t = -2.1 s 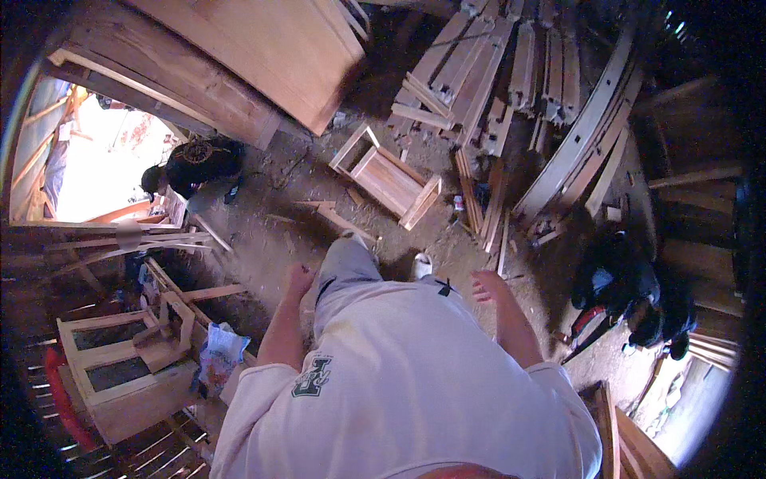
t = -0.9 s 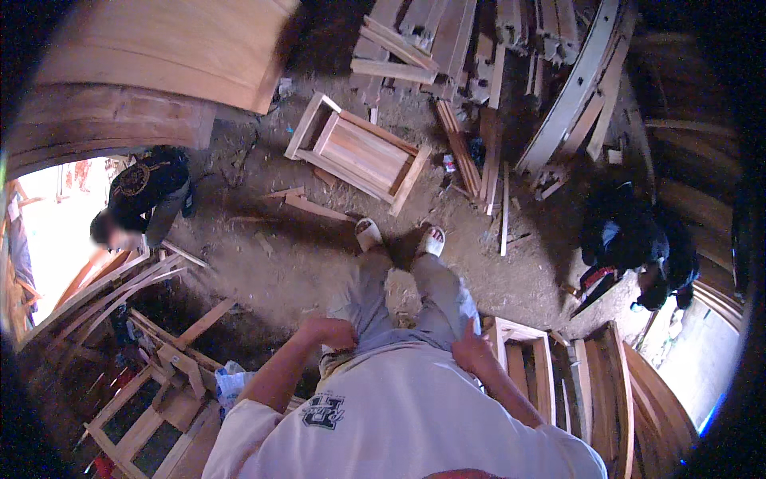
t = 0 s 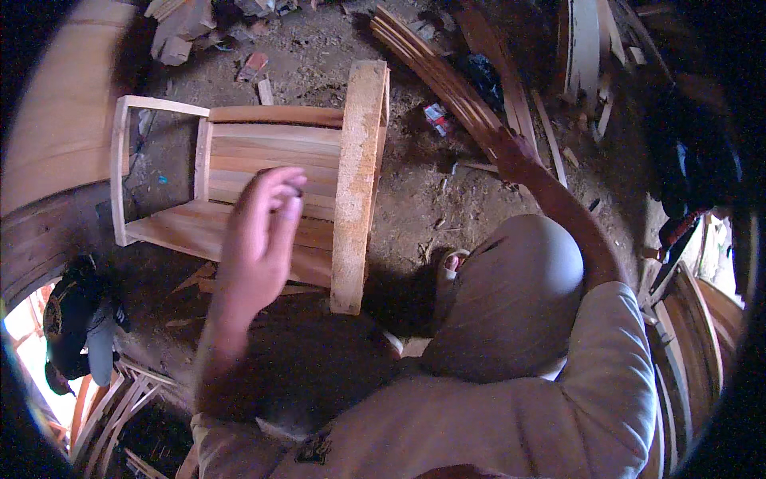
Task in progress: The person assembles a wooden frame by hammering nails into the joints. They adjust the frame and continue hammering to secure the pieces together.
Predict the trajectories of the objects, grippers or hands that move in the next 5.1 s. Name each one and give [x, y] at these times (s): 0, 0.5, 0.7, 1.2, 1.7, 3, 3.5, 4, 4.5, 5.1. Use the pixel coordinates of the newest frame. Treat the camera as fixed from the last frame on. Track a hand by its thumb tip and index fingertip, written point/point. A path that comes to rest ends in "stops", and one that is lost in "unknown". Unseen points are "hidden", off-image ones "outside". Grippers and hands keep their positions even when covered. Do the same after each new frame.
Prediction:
wooden frame with slatted panels: [269, 180] [269, 180] [269, 180] [269, 180] [269, 180] [269, 180] [269, 180] [269, 180] [269, 180] [295, 158]
left hand: [290, 197]/[295, 173] [304, 201]/[310, 177] [333, 210]/[326, 174] [352, 189]/[327, 154] [384, 239]/[336, 200] [360, 399]/[321, 380] [503, 390]/[494, 366] [317, 341]/[312, 339] [322, 306]/[293, 291] [354, 206]/[317, 208]
right hand: [493, 153]/[494, 137] [520, 246]/[525, 219] [535, 267]/[541, 237] [531, 274]/[538, 247] [521, 271]/[526, 246] [517, 285]/[524, 266] [526, 291]/[532, 275] [544, 284]/[558, 270] [622, 224]/[592, 200] [520, 183]/[519, 164]

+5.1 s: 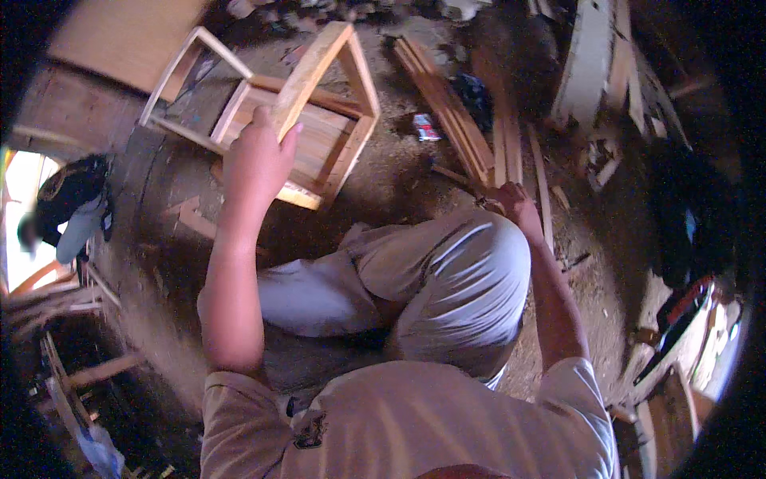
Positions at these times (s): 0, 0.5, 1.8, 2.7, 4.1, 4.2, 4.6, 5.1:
wooden frame with slatted panels: [287, 120] [282, 123] [244, 120] [256, 132] [256, 135] stops
hammer with wooden handle: [461, 180] [479, 178] [326, 150] [330, 124] [334, 122] [330, 145] [321, 145] [307, 127]
left hand: [295, 126]/[269, 121] [290, 116]/[268, 106] [220, 139]/[206, 139] [209, 144]/[195, 136] [204, 142]/[193, 135] stops
right hand: [495, 209]/[497, 191] [498, 195]/[505, 184] [351, 163]/[361, 165] [357, 151]/[358, 137] [362, 154]/[363, 145] [360, 161]/[360, 153] [355, 162]/[353, 154] [338, 158]/[341, 146]

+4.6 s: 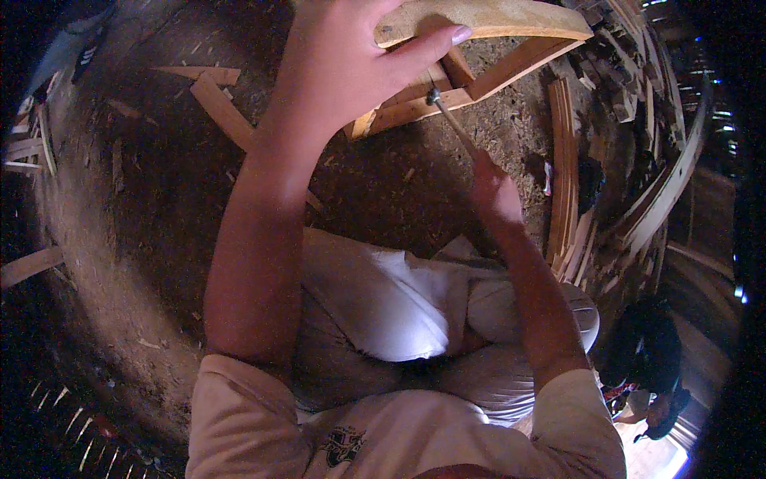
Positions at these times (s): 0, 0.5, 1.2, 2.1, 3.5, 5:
wooden frame with slatted panels: [425, 66] [418, 66] [422, 68] [422, 70] [438, 56] [469, 57]
hammer with wooden handle: [455, 125] [470, 101] [459, 122] [450, 116] [460, 111] [439, 128]
left hand: [464, 35]/outside [458, 28]/outside [459, 34]/[436, 2] [468, 34]/outside [433, 40]/[420, 5] [425, 32]/[411, 3]
right hand: [478, 169]/[477, 157] [481, 160]/[482, 147] [476, 170]/[477, 163] [471, 169]/[473, 157] [468, 161]/[470, 156] [465, 168]/[461, 158]

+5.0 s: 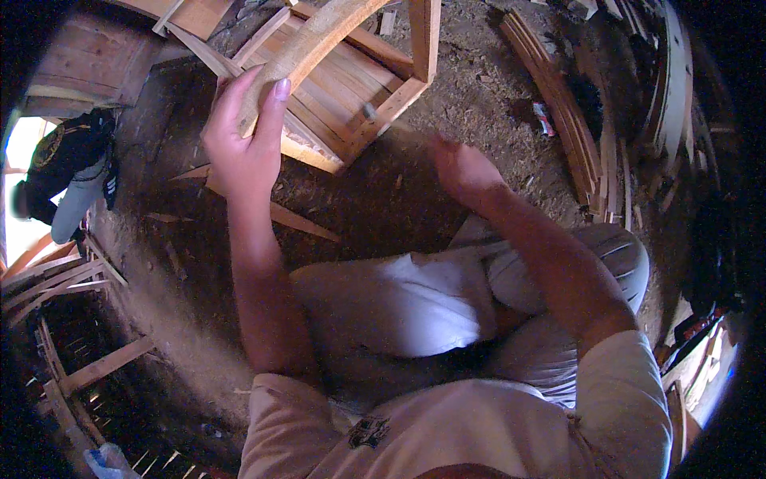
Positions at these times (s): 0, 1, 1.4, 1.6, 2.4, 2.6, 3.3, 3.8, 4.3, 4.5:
wooden frame with slatted panels: [335, 72] [318, 81] [320, 85] [323, 84] [317, 87] stops
hammer with wooden handle: [401, 127] [396, 122] [408, 103] [395, 134] [399, 96] [389, 130] [387, 106] [392, 148] [398, 87] [378, 144]
right hand: [441, 152]/[438, 142] [438, 154]/[438, 144] [433, 148]/[433, 145] [438, 157]/[435, 152] [441, 160]/[435, 146] [432, 164]/[431, 151] [435, 165]/[436, 160] [421, 159]/[420, 153] [421, 153]/[423, 146] [415, 169]/[418, 162]

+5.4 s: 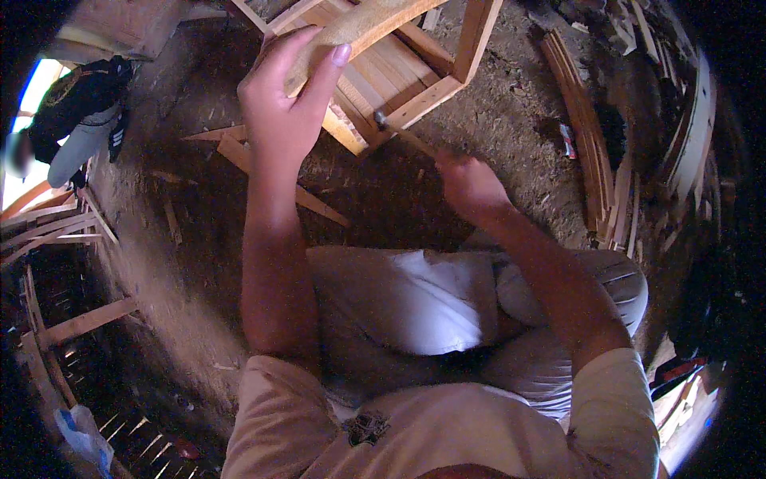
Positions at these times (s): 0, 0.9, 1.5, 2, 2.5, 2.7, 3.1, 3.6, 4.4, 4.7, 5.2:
hammer with wooden handle: [410, 139] [397, 120] [403, 139] [392, 111] [393, 117] [397, 151] [404, 117] [406, 144] [416, 141] [409, 145] [419, 139]
left hand: [341, 51]/[319, 34] [338, 50]/[316, 32] [296, 43]/[305, 29] [296, 44]/[307, 29] [298, 45]/[310, 30] [300, 47]/[310, 34] [302, 46]/[312, 32] [303, 42]/[312, 32] [304, 43]/[308, 34] [301, 40]/[308, 32] [309, 30]/[318, 24]
right hand: [446, 169]/[442, 153] [429, 161]/[428, 151] [436, 156]/[429, 145] [431, 168]/[426, 157] [436, 172]/[424, 145] [439, 180]/[422, 153] [440, 175]/[436, 156] [438, 169]/[443, 168] [441, 166]/[447, 165] [439, 167]/[445, 167] [452, 163]/[456, 161]

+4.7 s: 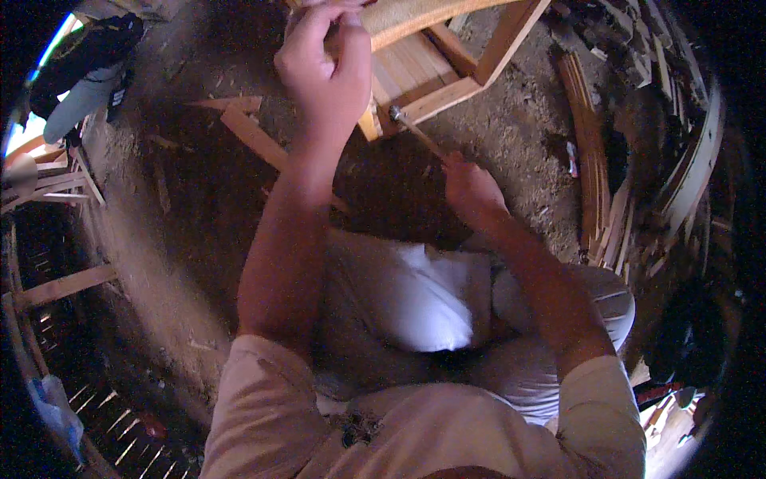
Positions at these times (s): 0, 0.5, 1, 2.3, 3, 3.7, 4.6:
wooden frame with slatted panels: [413, 46] [415, 47] [408, 48] [417, 45] [407, 22] [426, 12] [371, 18]
hammer with wooden handle: [423, 137] [432, 132] [465, 89] [478, 108] [485, 118] [558, 203] [558, 203]
left hand: [356, 6]/[365, 1] outside outside outside [349, 23]/[355, 13] [413, 18]/[382, 2] [329, 68]/[304, 45]
right hand: [450, 162]/[455, 163] [463, 161]/[467, 160] [479, 153]/[482, 146] [495, 142]/[496, 143] [499, 158]/[502, 157] [547, 166]/[553, 160] [536, 183]/[548, 169]

